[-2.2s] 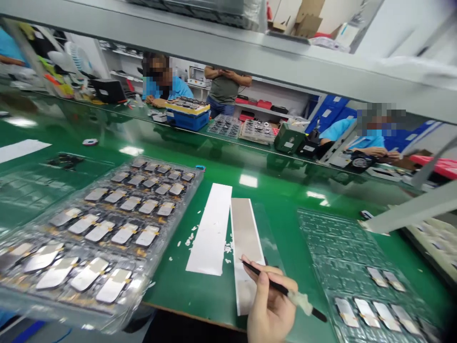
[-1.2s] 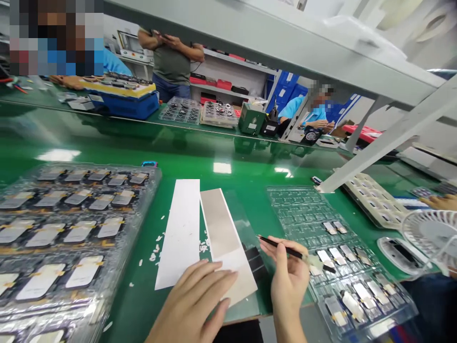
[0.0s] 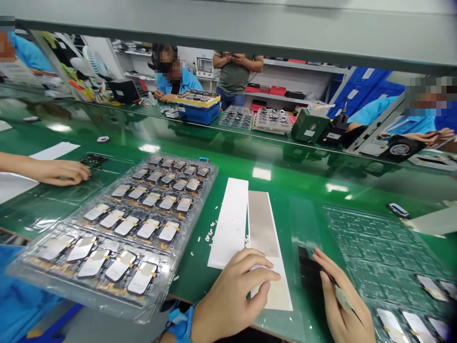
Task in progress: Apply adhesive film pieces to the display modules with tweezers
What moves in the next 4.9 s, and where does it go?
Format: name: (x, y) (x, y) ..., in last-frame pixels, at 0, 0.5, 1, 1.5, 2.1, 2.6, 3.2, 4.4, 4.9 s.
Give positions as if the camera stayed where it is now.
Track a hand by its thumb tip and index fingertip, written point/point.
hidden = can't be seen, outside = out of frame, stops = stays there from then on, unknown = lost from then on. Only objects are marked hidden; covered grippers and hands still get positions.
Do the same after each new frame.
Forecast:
black tweezers with wrapped grip: (337, 291) (343, 294) (340, 287) (346, 296) (349, 286) (340, 271) (340, 271) (362, 299) (355, 302)
clear sheet with black adhesive pieces: (308, 250) (319, 251) (324, 247) (312, 255) (305, 246) stops
small silver-backed display module: (203, 171) (203, 171) (202, 171) (242, 237) (268, 286) hidden hidden (280, 269) (279, 263)
right hand: (321, 277)/(313, 256) (325, 283)/(314, 265) (328, 282)/(320, 268) (324, 286)/(315, 266) (329, 276)/(320, 272) (313, 266)/(320, 264) (313, 266)/(320, 265) (328, 280)/(344, 289) (316, 278)/(333, 286)

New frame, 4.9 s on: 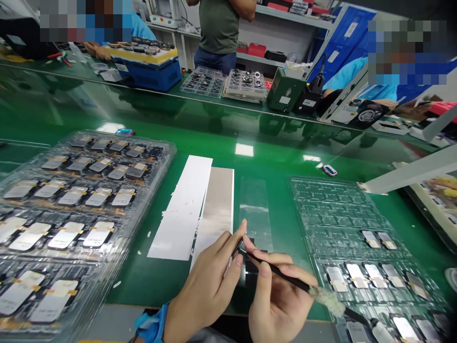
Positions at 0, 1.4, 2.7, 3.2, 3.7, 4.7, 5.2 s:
black tweezers with wrapped grip: (303, 285) (295, 284) (294, 269) hidden hidden (309, 252) (298, 248)
small silver-backed display module: (239, 247) (237, 246) (136, 249) (151, 151) stops
small silver-backed display module: (136, 151) (136, 151) (136, 151) (133, 151) (131, 151) (184, 296) hidden
left hand: (238, 255)/(248, 223) (236, 252)/(246, 220) (132, 248)/(147, 237) (153, 149)/(152, 146) (138, 146)/(139, 142) (180, 287)/(178, 284) (251, 271)/(255, 265)
right hand: (268, 263)/(283, 271) (262, 262)/(276, 271) (276, 255)/(301, 265) unknown

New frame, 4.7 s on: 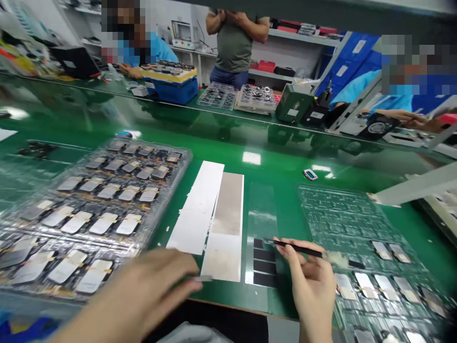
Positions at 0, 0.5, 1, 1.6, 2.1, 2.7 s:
black tweezers with wrapped grip: (316, 253) (305, 250) (317, 255) (316, 284) (311, 283) (310, 280)
small silver-backed display module: (202, 278) hidden hidden (247, 253) (248, 249) (248, 247)
left hand: (200, 269)/(197, 269) (259, 270)/(263, 265) (259, 265)/(263, 263) (249, 253)/(263, 235) (249, 254)/(261, 226) (248, 252)/(259, 225)
right hand: (288, 246)/(291, 244) (280, 249)/(285, 245) (292, 249)/(298, 249) (284, 266)/(294, 271) (278, 262)/(289, 269) (278, 261)/(287, 267)

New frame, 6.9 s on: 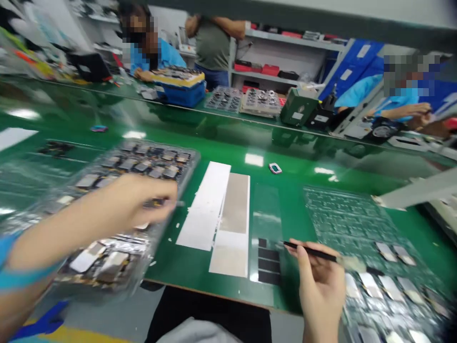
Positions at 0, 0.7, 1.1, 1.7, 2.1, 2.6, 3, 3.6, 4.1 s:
black tweezers with wrapped grip: (328, 257) (324, 259) (322, 259) (334, 279) (329, 292) (324, 288) (324, 287) (323, 287) (321, 291)
small silver-backed display module: (170, 203) (278, 282) (277, 280) (264, 261) (255, 255) (257, 253) stops
left hand: (169, 193)/(163, 194) (278, 281)/(284, 275) (278, 279)/(284, 273) (264, 259)/(259, 265) (259, 253)/(274, 237) (260, 255)/(272, 227) stops
right hand: (299, 248)/(305, 248) (298, 256)/(302, 253) (299, 255)/(303, 254) (311, 269)/(318, 270) (294, 269)/(309, 276) (288, 266)/(303, 272) (289, 266)/(303, 272) (287, 266)/(301, 270) (284, 267)/(298, 273)

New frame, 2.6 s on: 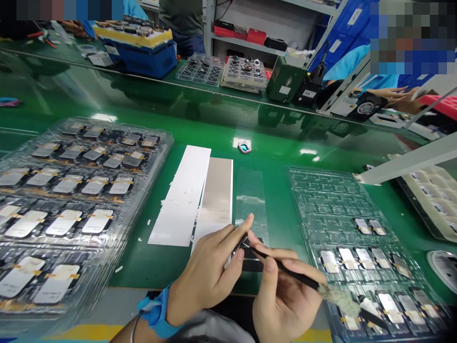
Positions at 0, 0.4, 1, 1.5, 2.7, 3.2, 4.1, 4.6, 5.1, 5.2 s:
black tweezers with wrapped grip: (310, 282) (310, 280) (308, 280) (307, 286) hidden hidden (288, 223) (296, 225) (317, 276) (316, 281)
small silver-backed display module: (240, 242) (240, 241) (241, 241) (241, 241) hidden hidden (346, 226) stops
small silver-backed display module: (57, 284) (57, 284) (57, 284) (57, 284) (57, 284) (47, 291) hidden hidden (237, 246) (235, 242)
left hand: (241, 248)/(255, 215) (241, 248)/(253, 215) (240, 245)/(254, 215) (240, 246)/(254, 215) (60, 256)/(81, 240) (41, 282)/(49, 290) (248, 251)/(255, 247) (244, 251)/(249, 252) (237, 244)/(242, 244) (235, 242)/(249, 234)

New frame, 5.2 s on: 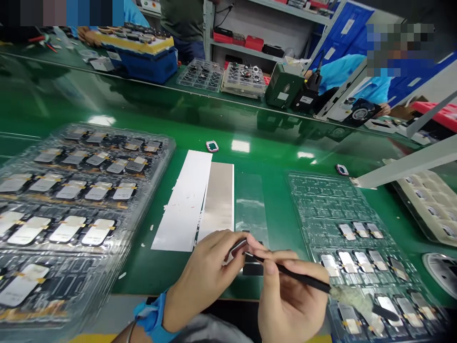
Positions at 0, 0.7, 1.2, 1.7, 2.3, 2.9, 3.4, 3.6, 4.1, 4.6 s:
black tweezers with wrapped grip: (320, 285) (304, 282) (302, 284) (302, 276) (301, 275) (300, 274) (299, 283) (300, 283) (302, 273) (300, 285)
left hand: (238, 247)/(252, 239) (236, 247)/(248, 216) (236, 246)/(250, 217) (238, 246)/(249, 215) (238, 246)/(250, 215) (237, 245)/(250, 215) (238, 245)/(250, 215) (237, 247)/(249, 216) (236, 244)/(252, 217) (237, 245)/(252, 223)
right hand: (273, 258)/(288, 268) (254, 253)/(271, 260) (257, 255)/(274, 261) (258, 251)/(272, 257) (259, 251)/(272, 257) (258, 251)/(271, 256) (253, 254)/(266, 261) (254, 255)/(266, 263) (261, 251)/(272, 258) (255, 255)/(266, 261)

